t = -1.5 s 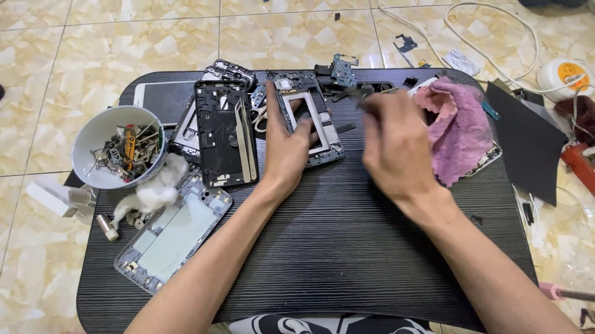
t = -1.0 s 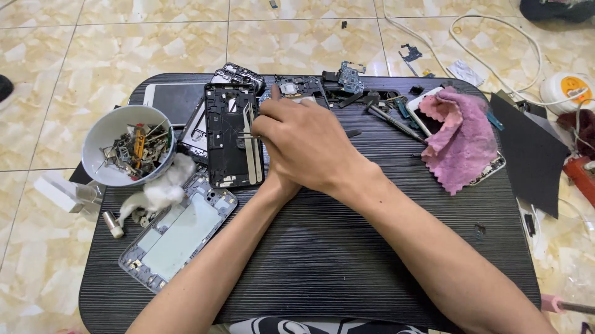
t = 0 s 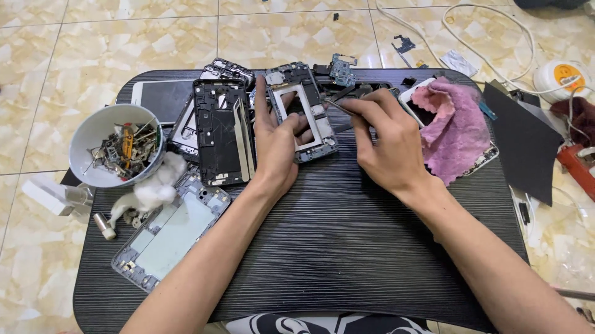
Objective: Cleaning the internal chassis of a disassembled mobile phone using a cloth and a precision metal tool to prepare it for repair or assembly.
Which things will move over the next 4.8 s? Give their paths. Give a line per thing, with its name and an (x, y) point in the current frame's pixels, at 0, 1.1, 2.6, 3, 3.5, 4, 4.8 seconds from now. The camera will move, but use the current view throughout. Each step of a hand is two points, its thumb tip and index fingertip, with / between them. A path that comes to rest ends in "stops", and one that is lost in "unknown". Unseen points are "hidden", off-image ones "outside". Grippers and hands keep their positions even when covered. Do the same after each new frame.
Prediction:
curved metal tweezers: (342, 109) (336, 119) (330, 116) (335, 114) (333, 115) (331, 121) (334, 114)
small dirty grey cotton wad: (324, 101) (322, 112) (315, 109) (320, 110) (319, 109) (318, 113) (319, 108)
left hand: (298, 122)/(256, 77) (317, 112)/(256, 72) stops
right hand: (358, 113)/(341, 102) (357, 123)/(340, 119) (353, 125)/(337, 122) (351, 120)/(342, 121) (350, 123)/(339, 123) (349, 126)/(337, 124) (350, 120)/(342, 122)

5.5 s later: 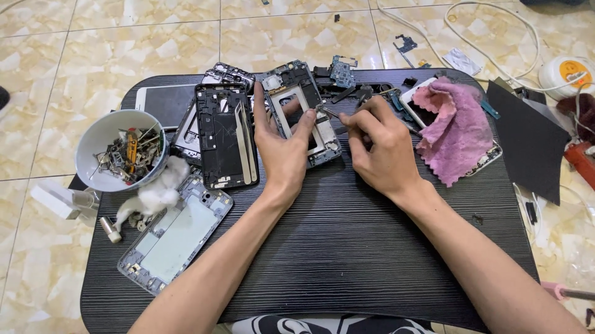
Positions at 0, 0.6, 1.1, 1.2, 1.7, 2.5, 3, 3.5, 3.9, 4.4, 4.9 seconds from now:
phone mid-frame chassis with rectangular opening: (301, 114) (297, 112) (299, 114) (299, 113) (299, 113) (305, 103) (300, 99) (298, 82) (304, 114) (314, 121) (312, 119)
curved metal tweezers: (335, 113) (333, 116) (335, 113) (334, 114) (336, 112) (240, 140) (236, 147) (250, 115) (370, 120) (388, 118) (388, 125)
small dirty grey cotton wad: (320, 109) (316, 110) (321, 108) (319, 108) (321, 106) (226, 142) (230, 148) (236, 153) stops
left hand: (312, 116)/(252, 86) (306, 112)/(243, 86) (308, 112)/(248, 85) (305, 111)/(248, 84) (304, 111)/(247, 84) (310, 125)/(288, 88) (283, 109)/(264, 108) (297, 110)/(277, 85) (303, 111)/(266, 90) (308, 112)/(291, 97) (331, 120)/(322, 95)
right hand: (345, 119)/(343, 126) (349, 121)/(341, 129) (352, 120)/(341, 122) (352, 121)/(339, 123) (352, 120)/(341, 121) (262, 143)/(254, 143) (266, 136)/(254, 134) (284, 119)/(252, 114) (355, 125)/(356, 88) (365, 103)/(362, 105) (351, 117)/(354, 111)

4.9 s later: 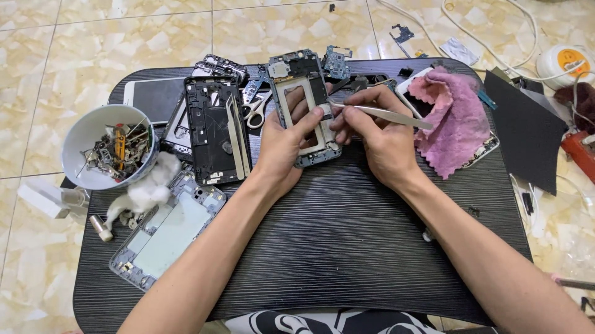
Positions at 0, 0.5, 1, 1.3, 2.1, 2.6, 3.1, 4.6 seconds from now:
phone mid-frame chassis with rectangular opening: (304, 109) (305, 110) (331, 127) (330, 136) (330, 141) (326, 142) (321, 142) (321, 142)
curved metal tweezers: (383, 114) (390, 107) (413, 88) (408, 93) (401, 99) (377, 112) (358, 118) (367, 121)
left hand: (323, 110)/(315, 84) (280, 93)/(299, 84) (317, 114)/(286, 88) (337, 137)/(312, 112) (328, 142)/(318, 121) (334, 137)/(309, 119) (328, 138)/(303, 120) (329, 136)/(298, 123)
right hand: (345, 106)/(348, 100) (353, 92)/(349, 105) (376, 77)/(375, 93) (366, 87)/(362, 95) (379, 85)/(353, 98) (348, 116)/(350, 107) (323, 123)/(332, 118) (334, 124)/(344, 124)

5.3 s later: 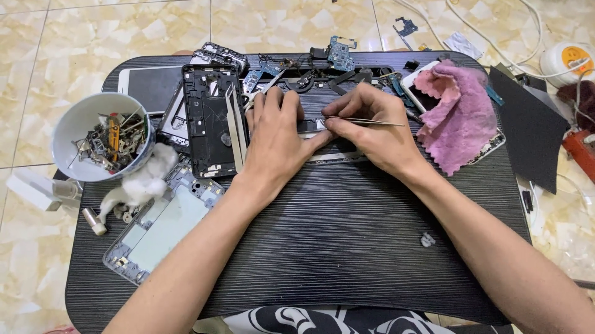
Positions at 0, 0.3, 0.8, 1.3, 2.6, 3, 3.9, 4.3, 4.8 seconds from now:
curved metal tweezers: (363, 121) (364, 111) (369, 100) (366, 99) (353, 110) stops
right hand: (331, 124)/(342, 119) (330, 118)/(349, 106) (332, 114)/(353, 99) (332, 111)/(352, 100) (317, 119)/(332, 115) stops

